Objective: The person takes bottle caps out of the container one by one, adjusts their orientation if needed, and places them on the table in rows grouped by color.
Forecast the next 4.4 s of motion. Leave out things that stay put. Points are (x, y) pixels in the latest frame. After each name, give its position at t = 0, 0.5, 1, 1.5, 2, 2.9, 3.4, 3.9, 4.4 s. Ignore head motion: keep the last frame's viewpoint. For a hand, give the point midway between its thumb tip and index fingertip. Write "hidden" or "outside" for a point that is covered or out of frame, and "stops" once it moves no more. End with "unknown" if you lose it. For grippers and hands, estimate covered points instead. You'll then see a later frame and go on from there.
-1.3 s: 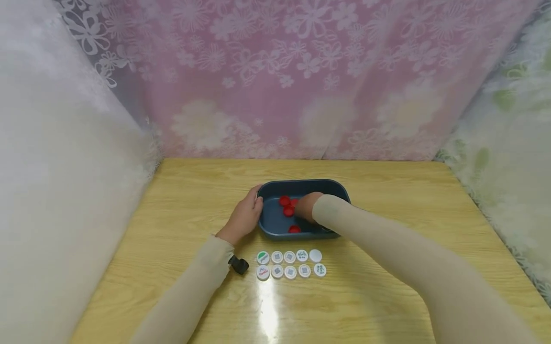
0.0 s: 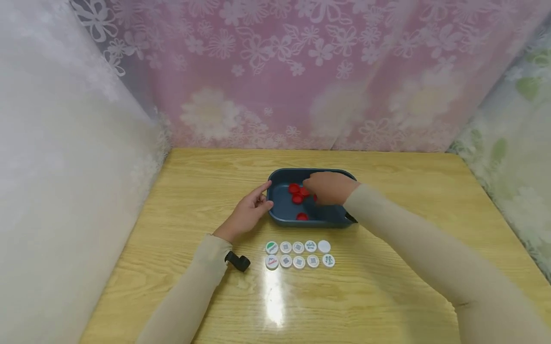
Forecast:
red bottle cap: (314, 199) (295, 238) (273, 285) (269, 273) (273, 274) stops
right hand: (319, 203) (282, 295) (281, 283) (284, 284) (317, 238) (314, 193) (308, 194) (309, 195) (312, 197)

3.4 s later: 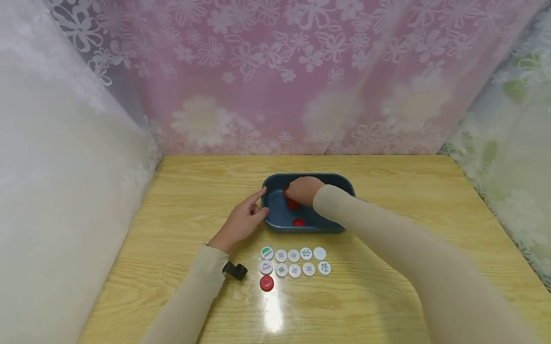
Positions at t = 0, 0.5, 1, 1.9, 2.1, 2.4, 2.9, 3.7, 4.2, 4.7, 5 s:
right hand: (302, 199) (302, 201) (305, 202) (297, 291) (299, 296) (300, 291) (299, 287) (350, 219) (309, 192) (291, 197) (291, 199)

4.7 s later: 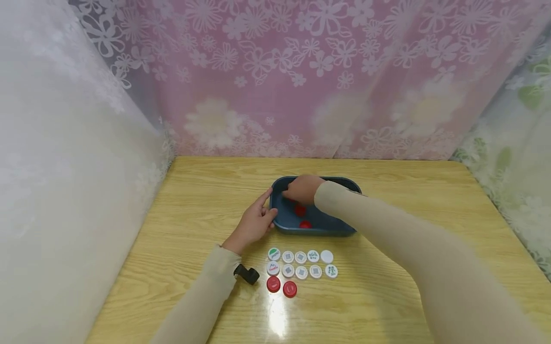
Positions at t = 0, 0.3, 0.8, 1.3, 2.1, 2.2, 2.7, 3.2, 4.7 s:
red bottle cap: hidden hidden hidden hidden (286, 192) (287, 200) (314, 293) (307, 295) (304, 288)
right hand: (299, 199) (298, 201) (296, 201) (297, 201) (291, 197) (290, 205) (318, 297) (313, 300) (334, 262)

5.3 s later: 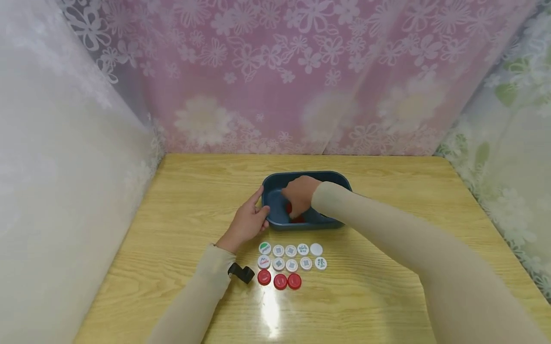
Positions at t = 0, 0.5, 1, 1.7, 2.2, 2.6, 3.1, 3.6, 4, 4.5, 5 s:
red bottle cap: (289, 208) hidden hidden hidden (314, 244) (313, 288) (309, 282) stops
right hand: (295, 208) (297, 211) (299, 210) (298, 211) (312, 245) (317, 289) (316, 291) (319, 283) (341, 251) (315, 198) (297, 216)

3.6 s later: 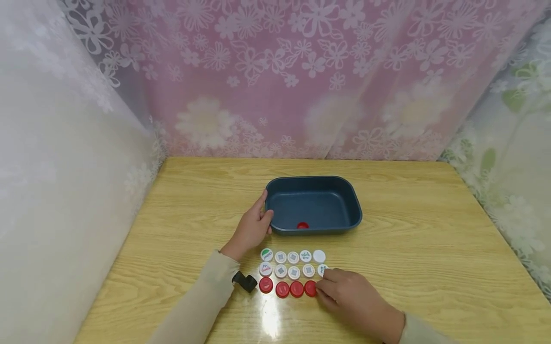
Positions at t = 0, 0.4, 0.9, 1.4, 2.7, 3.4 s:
red bottle cap: (302, 226) (302, 226) (302, 226) hidden (291, 214) (336, 283)
right hand: (322, 291) (346, 259) (319, 204) (300, 221) (298, 216) (340, 282)

